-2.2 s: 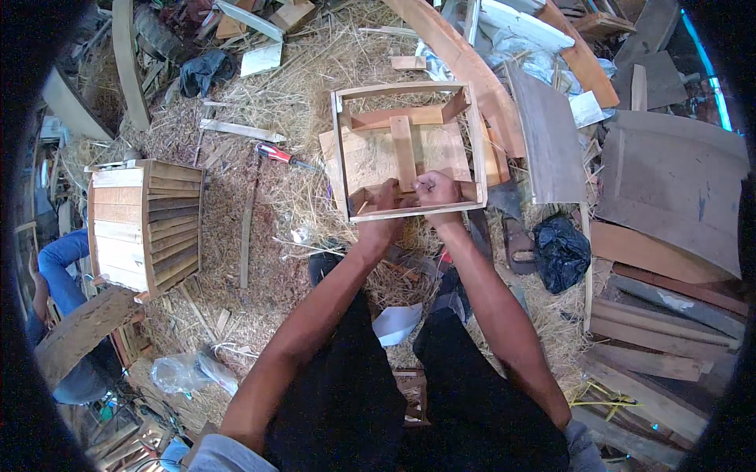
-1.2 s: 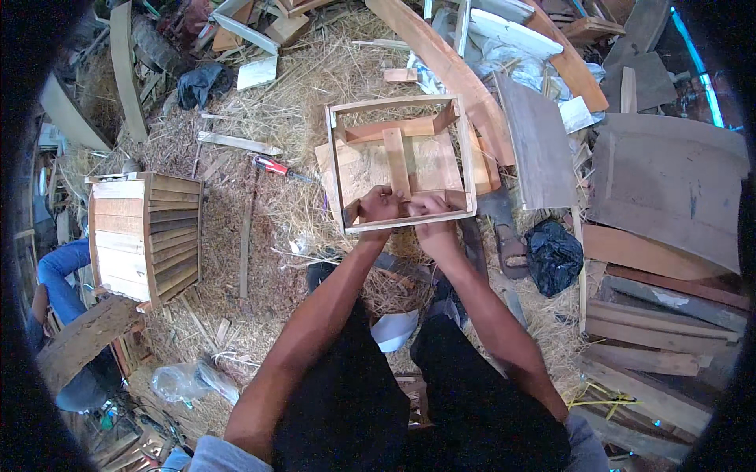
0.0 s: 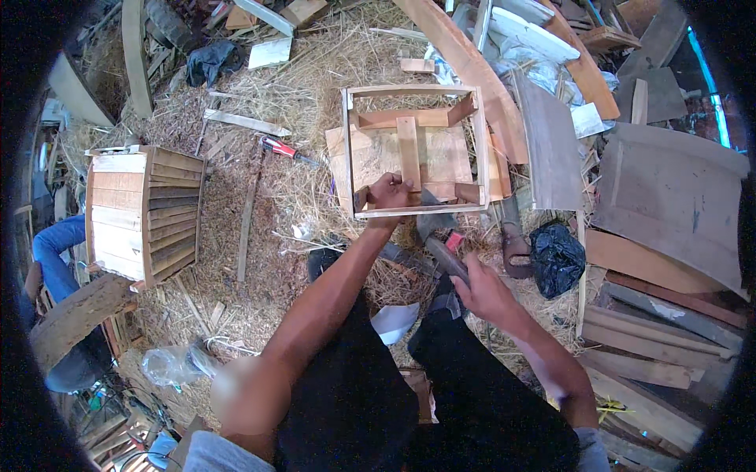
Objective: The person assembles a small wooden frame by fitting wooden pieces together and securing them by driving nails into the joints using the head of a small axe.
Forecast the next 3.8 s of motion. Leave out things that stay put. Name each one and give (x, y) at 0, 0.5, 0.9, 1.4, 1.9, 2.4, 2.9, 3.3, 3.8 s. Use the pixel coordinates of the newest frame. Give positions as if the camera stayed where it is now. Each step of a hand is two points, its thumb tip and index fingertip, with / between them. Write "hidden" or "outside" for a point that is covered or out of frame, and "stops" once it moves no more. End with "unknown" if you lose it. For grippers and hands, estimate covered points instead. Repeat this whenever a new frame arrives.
small axe: (444, 250) (442, 219) (452, 206) (448, 205) (443, 204) (439, 201) (435, 204) (440, 208) (443, 206)
right hand: (452, 277)/(464, 265) (465, 252)/(472, 234) (459, 236)/(468, 214) (459, 233)/(467, 208) (454, 236)/(460, 209) stops

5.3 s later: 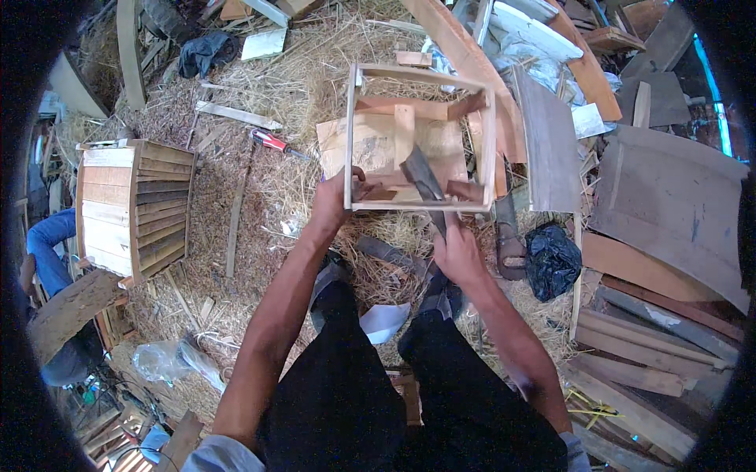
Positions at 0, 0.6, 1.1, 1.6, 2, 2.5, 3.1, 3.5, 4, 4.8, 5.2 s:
small axe: (430, 196) (450, 191) (453, 197) (452, 193) (455, 201) (458, 201) (456, 201) (459, 195) (458, 204) (455, 212) (464, 204)
left hand: (368, 185)/(359, 175) (398, 202)/(387, 186) (394, 204)/(385, 186) (396, 203)/(383, 186) (398, 202)/(388, 186) (393, 204)/(384, 187) (393, 203)/(385, 188) (397, 198)/(382, 181) (381, 207)/(381, 178) (379, 205)/(381, 179) (385, 187)/(385, 180)
right hand: (437, 230)/(447, 199) (450, 228)/(464, 198) (455, 231)/(466, 201) (451, 223)/(467, 191) (453, 226)/(470, 196) (455, 227)/(467, 200) (456, 224)/(468, 197) (462, 220)/(472, 193) (455, 234)/(465, 211) (463, 246)/(472, 234) (462, 233)/(472, 217)

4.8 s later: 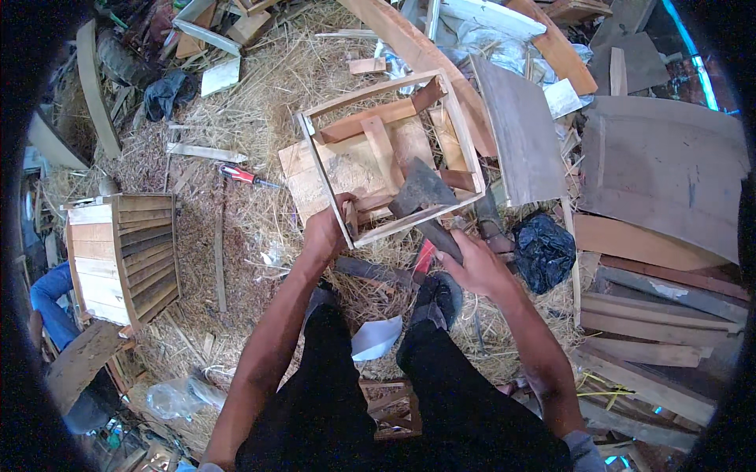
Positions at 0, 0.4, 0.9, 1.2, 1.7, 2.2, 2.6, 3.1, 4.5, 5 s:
small wooden frame: (386, 153) (389, 155) (393, 158) (402, 154) (407, 142) (415, 135) (414, 129) (401, 121) (388, 111) (350, 95)
small axe: (428, 219) (435, 210) (429, 210) (423, 221) (441, 270) (445, 283) stops
left hand: (353, 222)/(350, 195) (354, 204)/(354, 196) (362, 214)/(355, 196) (359, 217)/(353, 196) (347, 201)/(343, 178) (353, 200)/(343, 179) (354, 196)/(344, 174) (294, 175)/(298, 147) (287, 201)/(281, 156) (301, 182)/(309, 147)
right hand: (442, 253)/(450, 238) (440, 239)/(449, 220) (440, 230)/(450, 204) (437, 254)/(446, 235) (468, 303)/(475, 274) (443, 253)/(452, 227) (401, 192)/(416, 161) (391, 198)/(401, 167) (379, 204)/(396, 164) (350, 191)/(361, 165)

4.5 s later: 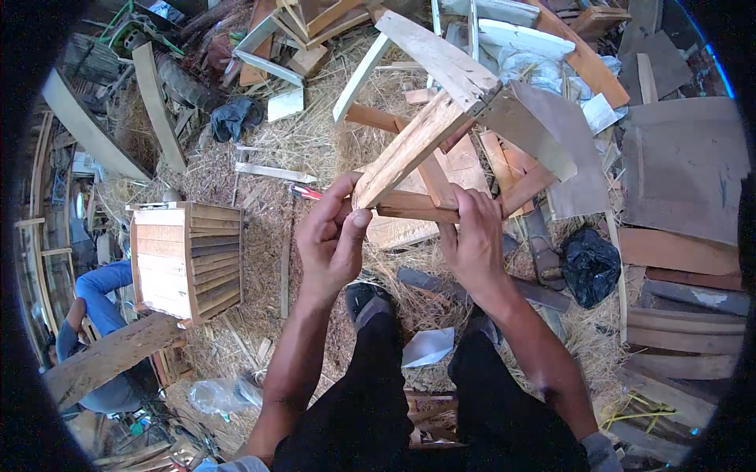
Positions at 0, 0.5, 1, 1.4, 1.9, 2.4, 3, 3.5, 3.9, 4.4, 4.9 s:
small wooden frame: (443, 136) (411, 123) (392, 150) (398, 159) (393, 162) (394, 161) (393, 162) (395, 178) (399, 185) stops
small axe: (520, 287) (520, 287) (520, 287) (520, 287) (520, 287) (520, 287) (520, 287) (520, 287) (520, 287) (520, 287) (490, 286)
left hand: (365, 207)/(358, 172) (377, 191)/(382, 165) (454, 202)/(448, 185) (464, 191)/(463, 180) (454, 197)/(455, 186) (448, 195)/(451, 183) (449, 197)/(452, 183) (438, 221)/(438, 212) (435, 232)/(438, 213) (451, 182)/(447, 205) (454, 179)/(448, 201)
right hand: (439, 217)/(453, 181) (413, 206)/(422, 184) (426, 208)/(424, 195) (503, 186)/(488, 153) (451, 150)/(455, 160) (452, 154)/(457, 168) (450, 155)/(452, 168) (446, 194)/(448, 195) (451, 204)/(453, 205) (481, 243)/(487, 239) (509, 298)/(516, 276)

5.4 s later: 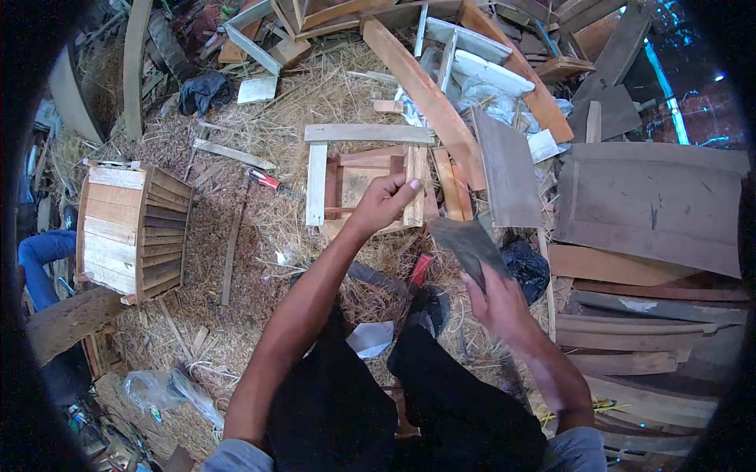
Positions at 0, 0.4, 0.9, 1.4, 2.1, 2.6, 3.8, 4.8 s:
small axe: (472, 257) (460, 239) (480, 242) (440, 239) (437, 242) (459, 243) (449, 260) (449, 260)
left hand: (417, 179)/(410, 197) (413, 181)/(412, 198) (415, 179)/(416, 199) (415, 178)/(411, 201) (418, 182)/(416, 204) (413, 180)/(413, 198) (308, 172)/(317, 198) unknown
right hand: (468, 279)/(472, 255) (458, 257)/(460, 237) (459, 257)/(467, 229) (439, 264)/(448, 251) (442, 262)/(443, 243) (444, 261)/(453, 245) (408, 217)/(409, 209) unknown

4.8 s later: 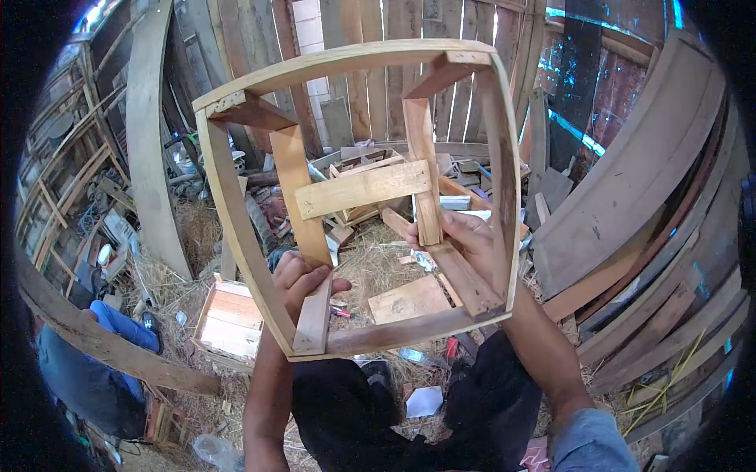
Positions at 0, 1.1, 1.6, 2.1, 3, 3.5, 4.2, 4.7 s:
small wooden frame: (360, 195) (371, 209) (396, 203) (377, 225) (383, 262) (385, 268) (384, 271) (405, 262)
left hand: (347, 284)/(327, 266) (349, 259)/(342, 255) (368, 276)/(346, 267) (336, 244)/(343, 263) (330, 248)/(339, 255) (334, 251)/(343, 254) (335, 251)/(342, 260) (339, 220)/(333, 228)
right hand: (447, 206)/(415, 213) (450, 221)/(424, 229) (455, 212)/(433, 219) (430, 239)/(416, 250) (410, 248)/(423, 226) (415, 242)/(432, 224) (415, 240)/(427, 226) (420, 241)/(420, 238)

